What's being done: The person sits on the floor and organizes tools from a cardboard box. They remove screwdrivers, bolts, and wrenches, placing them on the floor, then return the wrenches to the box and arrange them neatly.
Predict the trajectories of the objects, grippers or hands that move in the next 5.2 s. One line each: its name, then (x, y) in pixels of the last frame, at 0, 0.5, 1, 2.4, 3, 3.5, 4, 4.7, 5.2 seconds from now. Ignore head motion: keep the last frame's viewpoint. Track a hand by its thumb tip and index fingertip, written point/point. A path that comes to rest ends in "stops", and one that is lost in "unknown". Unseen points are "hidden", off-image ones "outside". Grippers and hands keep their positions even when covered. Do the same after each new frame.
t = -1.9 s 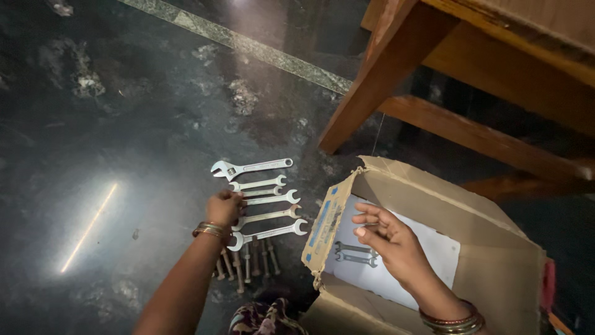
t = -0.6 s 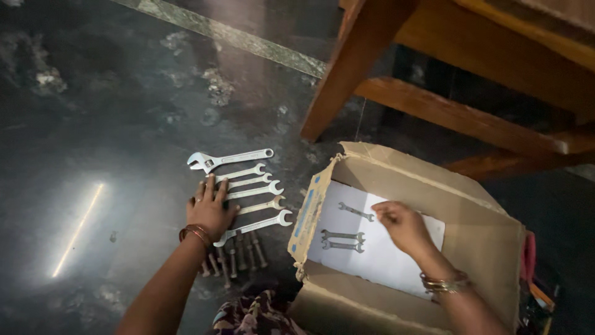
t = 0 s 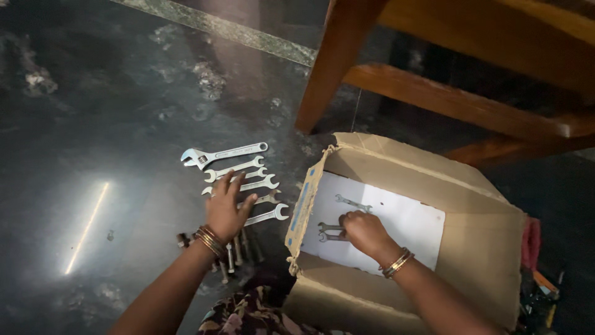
small open-ended wrench: (353, 203) (355, 204) (351, 221) (339, 224) (238, 190) (255, 211) (252, 213) (245, 215) (245, 215)
small open-ended wrench: (335, 228) (335, 228) (339, 228) (340, 230) (269, 205) (276, 197) (276, 202) (243, 199) (243, 199)
small open-ended wrench: (337, 237) (337, 237) (337, 237) (346, 231) (280, 205) (287, 195) (289, 194) (290, 192) (285, 193)
left hand: (256, 198)/(241, 173) (257, 200)/(247, 178) (255, 200)/(246, 180) (254, 213)/(260, 209) (240, 199)/(245, 193) (248, 212)/(251, 210) (276, 217)/(282, 210) (231, 204)/(240, 200) (234, 204)/(242, 199)
right hand: (343, 233)/(348, 228) (354, 215)/(358, 207) (348, 229)/(348, 227) (341, 239)/(347, 237) (266, 212)/(277, 214) (276, 204)/(276, 203) (281, 205)/(286, 205) (282, 199)/(282, 197) (279, 202)/(280, 198)

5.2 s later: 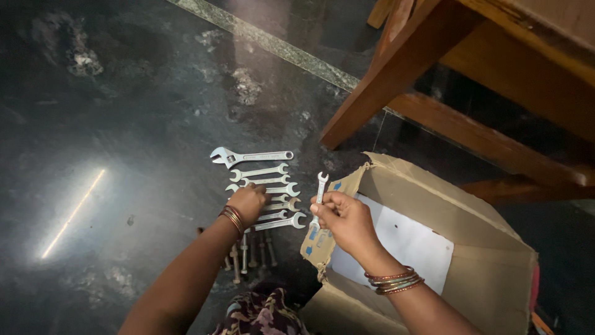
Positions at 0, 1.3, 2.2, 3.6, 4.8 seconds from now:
small open-ended wrench: (319, 200) (268, 186) hidden (282, 183) (282, 183)
open cardboard box: (418, 253) (418, 253) (418, 253) (418, 253) (423, 276)
left hand: (257, 204)/(265, 201) (254, 186)/(258, 183) (293, 222)/(274, 181) (346, 334)/(374, 264) (368, 323)/(375, 315)
right hand: (313, 207)/(312, 204) (325, 206)/(325, 185) (327, 212)/(324, 196) (449, 263)/(450, 262) outside

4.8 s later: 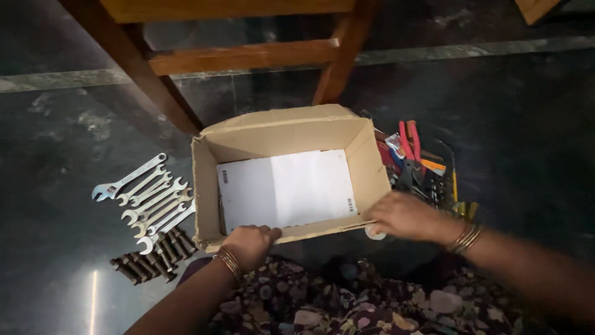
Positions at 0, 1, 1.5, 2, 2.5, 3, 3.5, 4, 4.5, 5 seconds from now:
silver adjustable wrench: (128, 178) (128, 178) (128, 178) (128, 178) (128, 178) (132, 174) (133, 178) (125, 140) (188, 153) (273, 169)
left hand: (265, 245)/(273, 236) (247, 194)/(246, 184) (122, 217)/(119, 212) (147, 240)/(127, 248) (154, 202)/(136, 188) (153, 173)/(146, 169) (148, 175)/(146, 170) (170, 149)/(173, 137) (205, 188)/(218, 167) (111, 304)/(89, 300)
right hand: (375, 223)/(365, 210) (443, 204)/(444, 202) (314, 193)/(318, 186) (218, 205)/(217, 202) (192, 228)/(192, 212) (193, 231)/(194, 215) (176, 200)/(177, 187) (184, 147)/(179, 147) (249, 163)/(249, 161) (294, 166)/(299, 172)

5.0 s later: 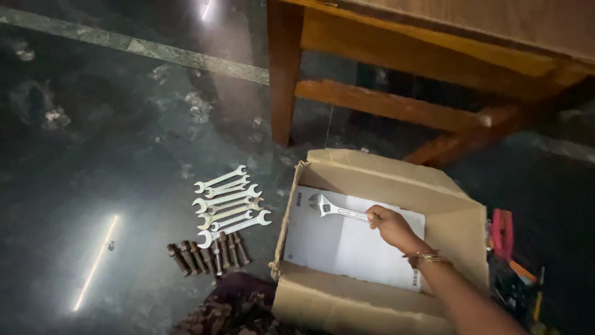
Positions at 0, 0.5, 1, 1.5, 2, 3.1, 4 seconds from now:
silver adjustable wrench: (346, 211) (332, 209) (333, 205) stops
medium open-ended wrench: (220, 179) (220, 179) (220, 179) (223, 182) (233, 169) (331, 216) (354, 225)
left hand: (173, 301)/(154, 288) (170, 295)/(158, 280) (185, 271)/(184, 254) (239, 183)/(234, 178) (227, 184)/(230, 177) (319, 228)/(312, 224) (324, 221)/(327, 209)
right hand: (369, 217)/(371, 224) (348, 216)/(350, 206) (352, 202)/(351, 199) (250, 177)/(240, 173) (252, 175)/(243, 162) (358, 219)/(358, 218) (356, 228)/(351, 231)

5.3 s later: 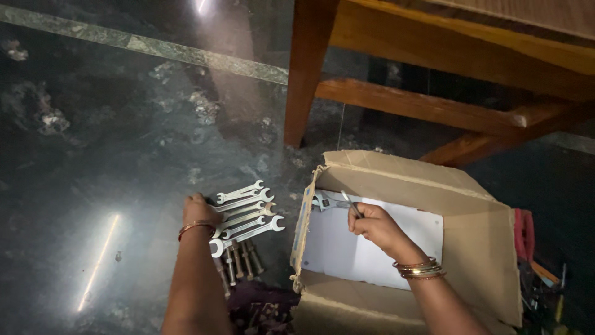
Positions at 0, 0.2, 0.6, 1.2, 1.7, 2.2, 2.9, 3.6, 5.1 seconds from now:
medium open-ended wrench: (356, 210) (360, 208) (394, 204) (451, 228) (402, 230) (394, 234) (401, 235) (356, 237) (379, 226)
large silver open-ended wrench: (238, 203) (241, 202) (241, 145) (386, 215) (349, 226) stops
large tarnished open-ended wrench: (244, 218) (244, 218) (244, 218) (244, 218) (244, 218) (244, 218) (244, 218) (245, 214) (245, 203)
left hand: (223, 216)/(203, 200) (220, 215)/(212, 209) (205, 149)/(208, 152) (377, 196)/(371, 198) (327, 221)/(322, 218) (329, 217)/(318, 200) (365, 184)/(365, 181) (212, 225)/(207, 217) (213, 213)/(215, 211)
right hand: (354, 228)/(354, 228) (356, 225)/(356, 225) (378, 210)/(367, 200) (434, 234)/(433, 240) (391, 236)/(397, 243) (386, 242)/(388, 241) (403, 222)/(392, 226) (359, 246)/(360, 239) (361, 224)/(372, 235)

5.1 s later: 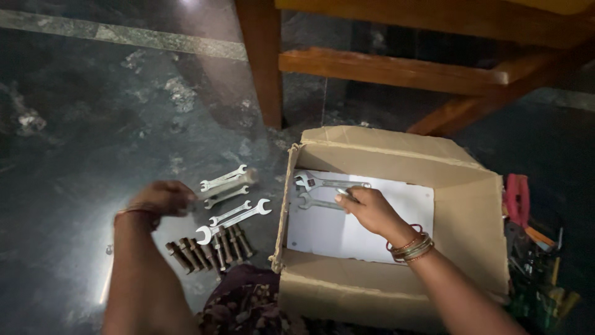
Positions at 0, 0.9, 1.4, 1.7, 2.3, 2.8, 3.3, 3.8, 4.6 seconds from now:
medium open-ended wrench: (353, 198) (405, 213) (378, 217) (377, 217) (379, 214) (379, 214) (381, 215) (383, 213) (393, 203)
large tarnished open-ended wrench: (221, 189) (356, 216) (340, 226) (337, 222) stops
left hand: (189, 201)/(192, 199) (333, 225)/(334, 214) (316, 219)/(312, 214) (311, 207)/(307, 206) (309, 198)/(309, 201) (310, 200)/(309, 199) (316, 205)/(314, 206) (329, 216)/(322, 199) (266, 202)/(265, 192)
right hand: (335, 198)/(348, 209) (385, 217)/(383, 219) (363, 222)/(373, 233) (362, 220)/(372, 226) (363, 217)/(373, 218) (359, 227)/(372, 226) (360, 232)/(373, 225) (360, 225)/(377, 218) (376, 210)/(393, 218)

